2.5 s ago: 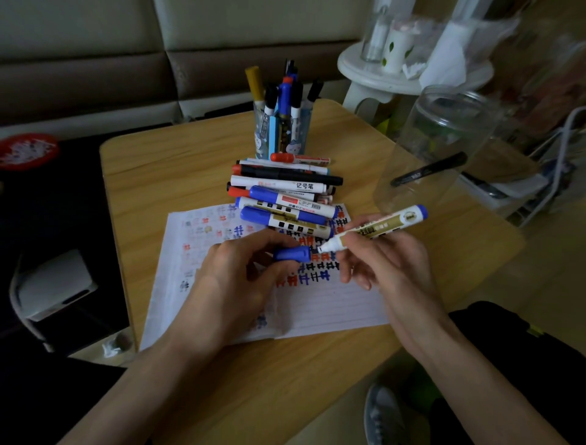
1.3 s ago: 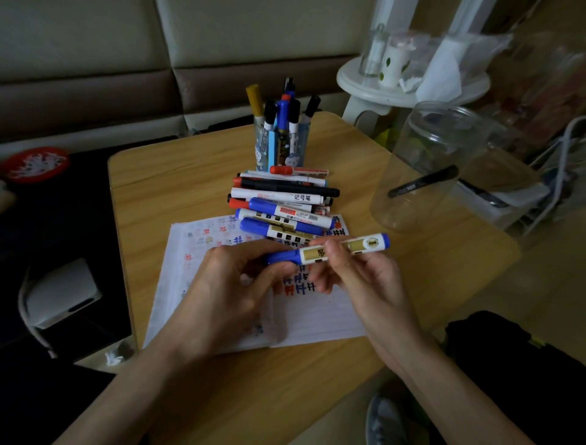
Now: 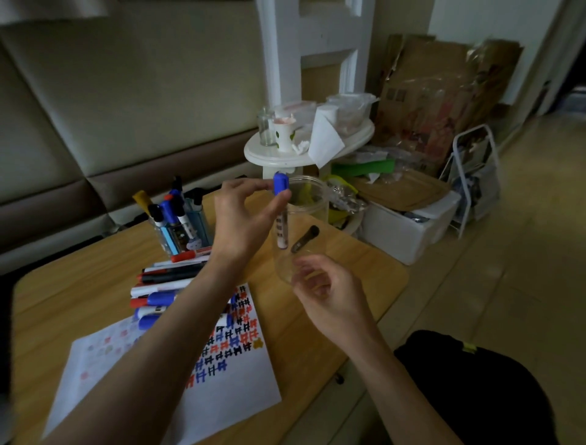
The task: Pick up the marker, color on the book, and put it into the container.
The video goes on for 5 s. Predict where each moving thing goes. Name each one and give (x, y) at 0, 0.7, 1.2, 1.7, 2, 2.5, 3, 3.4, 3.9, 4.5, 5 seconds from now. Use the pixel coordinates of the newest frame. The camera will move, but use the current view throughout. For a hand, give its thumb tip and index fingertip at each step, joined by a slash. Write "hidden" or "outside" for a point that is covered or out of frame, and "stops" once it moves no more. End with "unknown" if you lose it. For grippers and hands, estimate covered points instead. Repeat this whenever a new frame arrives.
blue-capped whiteboard marker: (281, 209) (296, 242) stops
blue-capped whiteboard marker: (183, 321) (183, 321) (185, 321) (198, 328) (216, 328) (218, 325) (215, 326) (220, 325) (219, 322) (225, 326) (218, 326)
left hand: (286, 191)/(277, 183) (145, 332)/(153, 316) (127, 347)/(124, 314) (149, 355)/(154, 337) (175, 372)/(168, 353) (162, 357)/(173, 340) (170, 370)/(174, 333) (166, 353)/(178, 338) (176, 362)/(186, 348) (177, 362)/(193, 349) (177, 368)/(191, 344)
right hand: (294, 278)/(293, 262) (228, 321)/(234, 304) (212, 327)/(214, 316) (222, 332)/(225, 319) (198, 330)/(206, 344) (201, 328)/(198, 337) (197, 326)/(197, 341) (195, 325)/(198, 352) (192, 327)/(199, 336) (200, 322)/(216, 360) (193, 326)/(192, 344)

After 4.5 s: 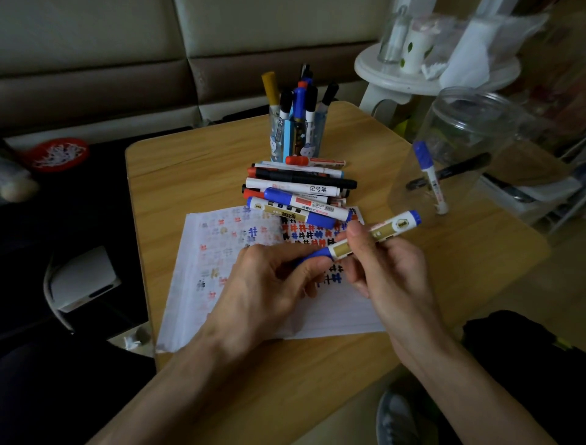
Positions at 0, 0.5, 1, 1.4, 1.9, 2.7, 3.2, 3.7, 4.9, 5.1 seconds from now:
blue-capped whiteboard marker: (361, 239) (350, 238) (359, 240) (358, 235) (362, 234) (406, 229) (395, 247) (393, 249) (398, 249) (391, 251)
left hand: (327, 258)/(334, 251) (328, 263)/(328, 246) (318, 256)/(315, 284) (334, 261)/(334, 237) (332, 258)/(335, 249) (309, 254)/(310, 251) (312, 266)/(317, 247) (315, 275)/(315, 252) stops
right hand: (354, 225)/(353, 269) (342, 228)/(329, 247) (338, 236)/(338, 267) (340, 225)/(334, 241) (340, 223)/(335, 255) (378, 224)/(375, 241) (359, 251)/(363, 251) (358, 253)/(362, 255) (361, 251)/(366, 255) (356, 253)/(359, 258)

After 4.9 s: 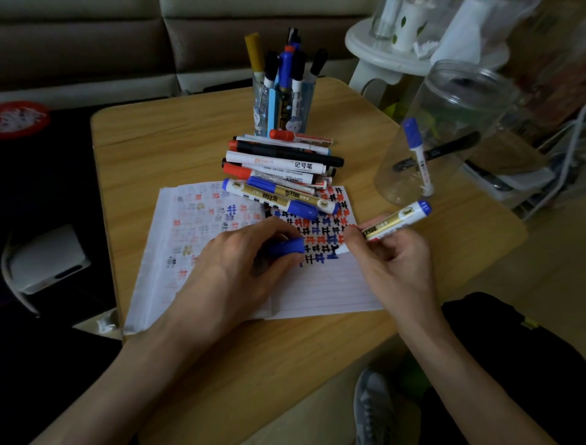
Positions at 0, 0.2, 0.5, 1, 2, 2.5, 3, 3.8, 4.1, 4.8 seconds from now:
blue-capped whiteboard marker: (384, 228) (377, 229) (380, 228) (382, 227) (374, 216) (349, 216) (334, 224) (329, 229) (316, 194) (455, 60)
left hand: (301, 255)/(300, 235) (303, 254)/(301, 234) (301, 255)/(300, 233) (302, 255)/(302, 233) (296, 243)/(294, 225) (297, 234)/(300, 217) (288, 236)/(297, 209) (292, 235)/(302, 215) (298, 204)/(299, 189) (490, 34)/(471, 34)
right hand: (346, 230)/(351, 234) (341, 232)/(344, 237) (344, 234)/(347, 239) (344, 233)/(349, 236) (357, 207)/(347, 217) (345, 214)/(333, 224) (326, 228)/(318, 222) (316, 232)/(308, 233) (354, 197)/(344, 185) (430, 180)/(435, 161)

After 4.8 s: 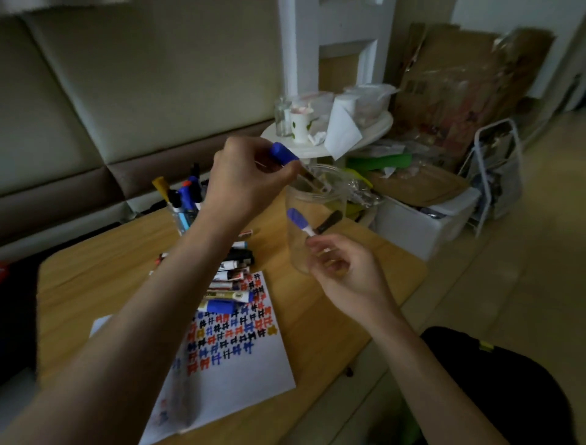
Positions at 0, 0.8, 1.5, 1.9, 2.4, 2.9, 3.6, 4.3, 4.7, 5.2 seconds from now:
blue-capped whiteboard marker: (300, 169) (309, 237) stops
blue-capped whiteboard marker: (203, 306) (203, 306) (203, 301) (203, 303) (228, 290) (256, 299) (255, 301) (259, 305) (257, 300) (254, 301)
left hand: (298, 161)/(289, 162) (263, 206)/(256, 194) (185, 327)/(188, 312) (179, 335)/(180, 317) (207, 348)/(200, 319) (210, 334)/(220, 320) (203, 338)/(209, 324) (220, 337)/(223, 339) (216, 334)/(228, 335) (214, 330)/(220, 313)
right hand: (308, 260)/(307, 245) (314, 265)/(307, 255) (216, 322)/(219, 301) (199, 320)/(205, 305) (202, 323)/(207, 315) (224, 317)/(229, 327) (219, 306)/(234, 340) (224, 304)/(231, 334) stops

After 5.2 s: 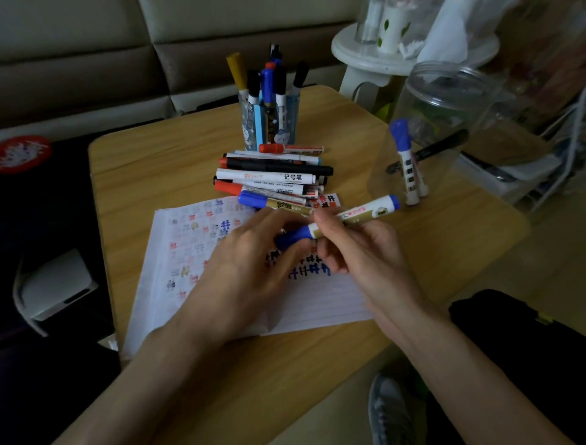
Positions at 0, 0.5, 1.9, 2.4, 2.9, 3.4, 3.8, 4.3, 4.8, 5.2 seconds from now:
blue-capped whiteboard marker: (337, 221) (346, 223) (379, 230) (378, 231) (376, 233) (384, 224) (340, 232) (335, 231) (350, 229) (433, 231)
left hand: (310, 239)/(309, 224) (311, 239)/(314, 244) (294, 254)/(290, 236) (293, 255)/(289, 237) (291, 259)/(291, 234) (290, 260)/(292, 236) (301, 258)/(300, 238) (285, 253)/(293, 234) (315, 251)/(316, 238) (388, 274)/(376, 244)
right hand: (322, 212)/(319, 247) (322, 212)/(325, 251) (344, 241)/(347, 249) (343, 243)/(346, 250) (342, 246)/(344, 254) (349, 237)/(350, 235) (321, 248)/(320, 236) (332, 230)/(314, 240) (345, 234)/(331, 227) (444, 217)/(426, 205)

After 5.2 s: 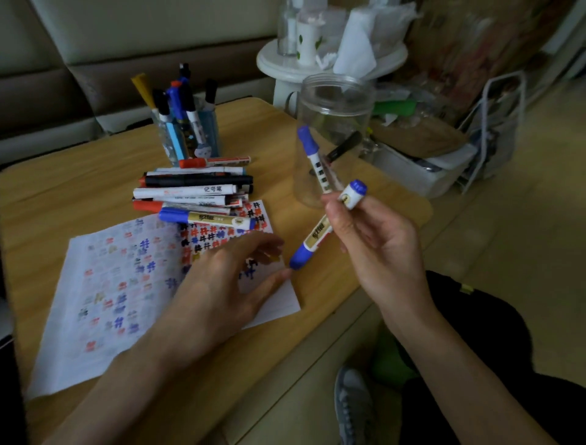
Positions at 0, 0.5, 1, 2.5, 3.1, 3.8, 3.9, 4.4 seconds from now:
blue-capped whiteboard marker: (328, 224) (500, 261) hidden hidden hidden hidden hidden hidden
blue-capped whiteboard marker: (208, 218) (208, 218) (208, 218) (210, 222) (259, 224) (262, 229) (260, 229) (240, 224)
left hand: (291, 269)/(286, 242) (414, 288)/(415, 271) (391, 279)/(396, 264) (178, 249)/(178, 208) (227, 243)/(232, 246) (228, 256)/(233, 257) (224, 255)/(234, 256) (211, 253)/(221, 239)
right hand: (332, 211)/(321, 202) (499, 246)/(488, 245) (470, 241)/(466, 227) (232, 220)/(229, 213) (238, 225)/(249, 256) (242, 223)/(247, 256) (241, 221)/(249, 253) (231, 222)/(231, 234)

